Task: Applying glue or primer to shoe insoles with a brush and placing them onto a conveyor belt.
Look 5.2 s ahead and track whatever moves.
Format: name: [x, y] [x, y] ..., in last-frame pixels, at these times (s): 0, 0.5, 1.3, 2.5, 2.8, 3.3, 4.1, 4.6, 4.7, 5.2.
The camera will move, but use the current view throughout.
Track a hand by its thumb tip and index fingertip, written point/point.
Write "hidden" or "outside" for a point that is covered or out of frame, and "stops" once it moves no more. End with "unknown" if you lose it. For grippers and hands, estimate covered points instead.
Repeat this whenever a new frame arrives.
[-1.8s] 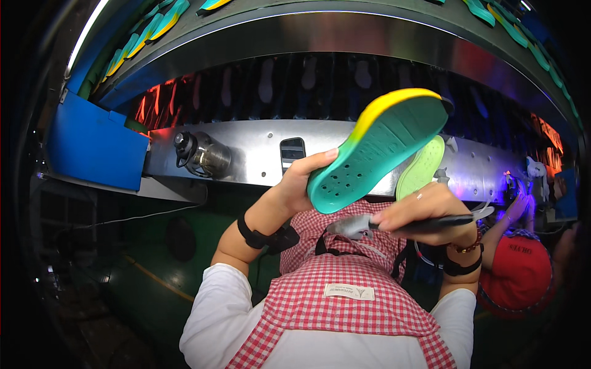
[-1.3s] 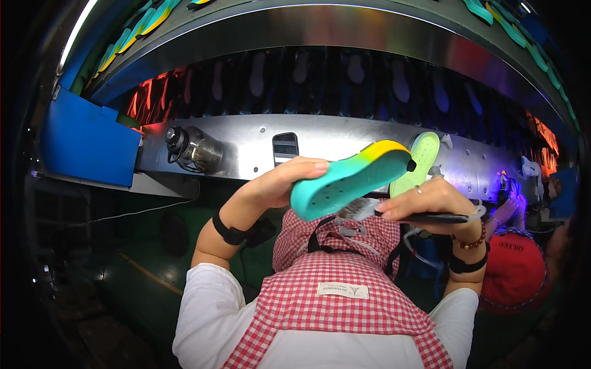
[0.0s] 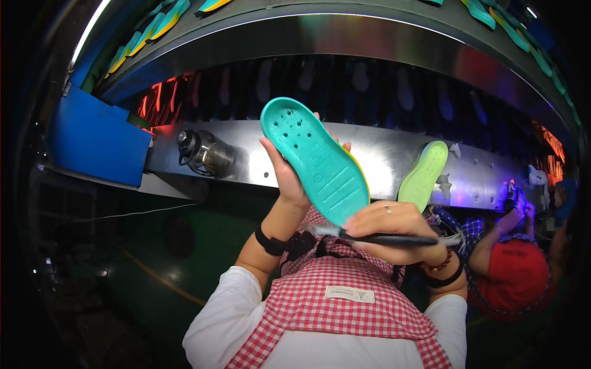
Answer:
black-handled glue brush: [374, 238] [393, 192] [387, 201] [411, 212] [414, 200] [393, 188] [424, 183] [462, 182] [464, 184] [460, 188]
teal and yellow shoe sole: [317, 161] [316, 139] [347, 112] [366, 192] [355, 174] [370, 156] [359, 124] outside stops
teal and yellow shoe sole: hidden hidden hidden hidden hidden hidden outside outside outside [415, 8]
left hand: [260, 139]/[321, 115] [267, 117]/[321, 100] [306, 132]/[333, 109] [353, 179]/[370, 175] [339, 168]/[354, 162] [338, 157]/[361, 144] [332, 131]/[344, 110] outside [419, 6]/outside [413, 12]/[399, 0]
right hand: [363, 244]/[355, 233] [395, 199]/[391, 184] [380, 208]/[373, 194] [409, 229]/[397, 221] [408, 213]/[401, 201] [388, 189]/[381, 181] [461, 173]/[425, 178] [468, 190]/[464, 172] [464, 192]/[466, 178] [463, 192]/[464, 181]

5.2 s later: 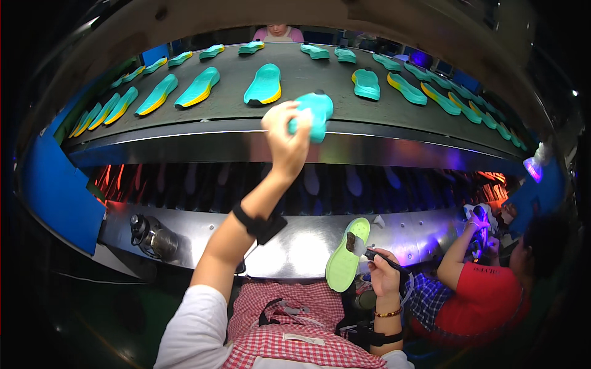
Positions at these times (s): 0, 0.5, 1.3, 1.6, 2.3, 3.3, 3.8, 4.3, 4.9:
black-handled glue brush: [374, 256] [348, 258] [309, 288] [304, 253] [311, 291] [312, 292] [324, 281] [339, 289] [315, 297]
teal and yellow shoe sole: [311, 115] [283, 241] [266, 250] [282, 262] [238, 236] [295, 236] [293, 267] [270, 252] [262, 254]
left hand: [309, 120]/[299, 111] [269, 234]/[298, 235] [236, 235]/[273, 232] [247, 238]/[287, 234] [198, 226]/[248, 212] [256, 240]/[285, 240] [268, 255]/[289, 261] [215, 227]/[254, 236] [223, 233]/[265, 225]
right hand: [377, 258]/[377, 249] [354, 261]/[351, 250] [298, 290]/[293, 280] [297, 264]/[292, 254] [304, 294]/[297, 284] [305, 300]/[296, 291] [326, 292]/[316, 286] [335, 297]/[330, 285] [307, 297]/[300, 289]

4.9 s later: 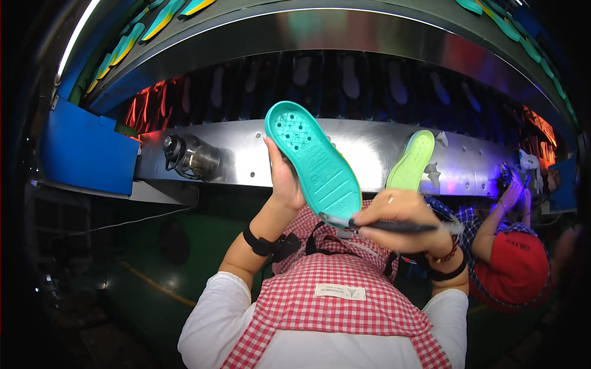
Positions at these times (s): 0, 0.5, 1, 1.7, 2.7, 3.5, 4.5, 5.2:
black-handled glue brush: [377, 224] [376, 215] [369, 198] [375, 203] [403, 194] [380, 174] [379, 188] [447, 167]
teal and yellow shoe sole: [313, 162] [301, 141] [326, 116] [361, 135] [338, 161] [345, 144] [353, 122] outside
left hand: [264, 140]/[317, 127] [241, 130]/[304, 102] [280, 133]/[329, 112] [316, 131]/[350, 129] [319, 151]/[335, 145] [311, 141]/[343, 141] [328, 120]/[347, 110] [383, 2]/outside
right hand: [366, 223]/[360, 212] [371, 224]/[364, 212] [369, 200]/[361, 185] [372, 216]/[364, 204] [397, 201]/[386, 191] [378, 182]/[371, 169] [383, 189]/[369, 175] [448, 175]/[448, 161]

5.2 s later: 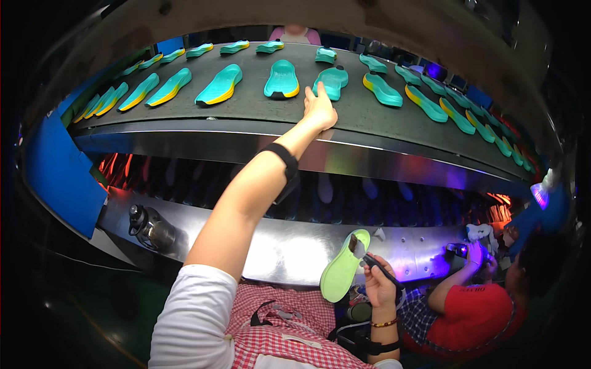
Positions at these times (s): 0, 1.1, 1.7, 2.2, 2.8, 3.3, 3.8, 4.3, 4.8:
black-handled glue brush: [374, 263] [353, 260] [295, 246] [304, 255] [304, 282] [309, 277] [307, 287] [324, 303] [328, 302]
teal and yellow shoe sole: [331, 83] [279, 242] [283, 261] [278, 264] [241, 234] [236, 230] [294, 230] [294, 269] [274, 264]
left hand: [332, 112]/[318, 84] [271, 238]/[297, 239] [252, 242]/[286, 236] [248, 238]/[291, 240] [204, 225]/[255, 216] [191, 218]/[249, 202] [253, 240]/[281, 235] [270, 257]/[290, 268] [235, 248]/[269, 258]
right hand: [374, 269]/[375, 258] [357, 264]/[355, 254] [285, 249]/[285, 239] [294, 259]/[290, 248] [298, 286]/[295, 273] [308, 285]/[302, 274] [302, 291]/[297, 279] [319, 310]/[309, 306] [324, 310]/[314, 303]

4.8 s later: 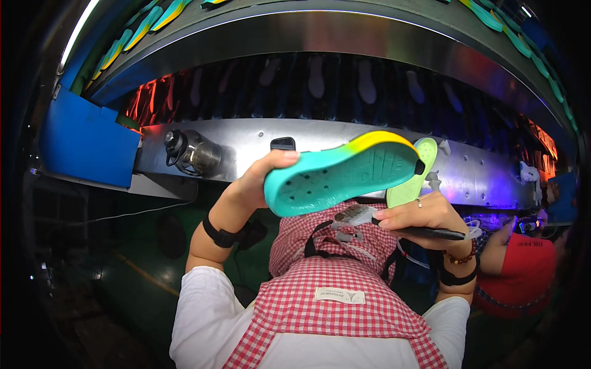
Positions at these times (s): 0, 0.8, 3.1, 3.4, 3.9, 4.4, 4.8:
black-handled glue brush: [402, 225] [363, 228] [403, 232] [411, 214] [388, 163] [383, 185] [366, 190]
teal and yellow shoe sole: [344, 173] [317, 162] [357, 186] [347, 174] [347, 159] [328, 134] [336, 131]
left hand: [291, 155]/[333, 166] [277, 138]/[333, 133] [343, 172]/[357, 173] [331, 165]/[349, 164] [325, 149]/[351, 151] [308, 135]/[328, 130] [322, 136]/[336, 128]
right hand: [396, 234]/[387, 225] [352, 225]/[350, 216] [395, 231]/[380, 228] [403, 224]/[388, 211] [381, 162]/[383, 149] [371, 194]/[360, 182] [355, 196]/[336, 185]

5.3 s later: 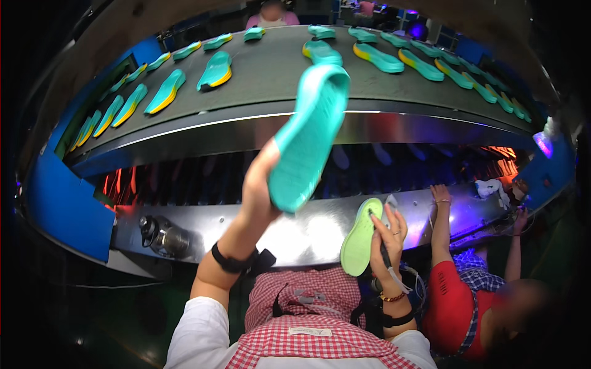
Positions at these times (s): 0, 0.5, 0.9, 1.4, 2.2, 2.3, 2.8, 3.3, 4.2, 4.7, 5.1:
black-handled glue brush: [381, 242] [386, 240] [381, 238] [387, 233] [337, 242] [339, 236] [357, 233] [348, 232] [334, 269] [329, 240] [332, 268]
teal and yellow shoe sole: [309, 138] [273, 57] stops
teal and yellow shoe sole: [322, 54] [322, 54] [324, 50] [345, 92] [302, 231] [299, 233] [293, 235] [311, 241] [283, 238] [302, 242] [296, 239]
left hand: [276, 147]/[303, 133] [353, 89]/[334, 62] [343, 80]/[328, 57] [320, 102]/[311, 99] [300, 255]/[316, 234] [298, 254]/[314, 233] [263, 222]/[300, 219] [278, 223]/[321, 217] [255, 221]/[294, 214] [266, 219]/[307, 210] [259, 220]/[305, 210]
right hand: [379, 234]/[372, 219] [379, 232]/[384, 216] [375, 231]/[382, 215] [382, 225]/[393, 204] [328, 257]/[305, 237] [326, 254]/[302, 236] [353, 234]/[348, 222] [346, 235]/[342, 225] [326, 278]/[320, 268] [320, 248]/[314, 236] [326, 269]/[317, 258]

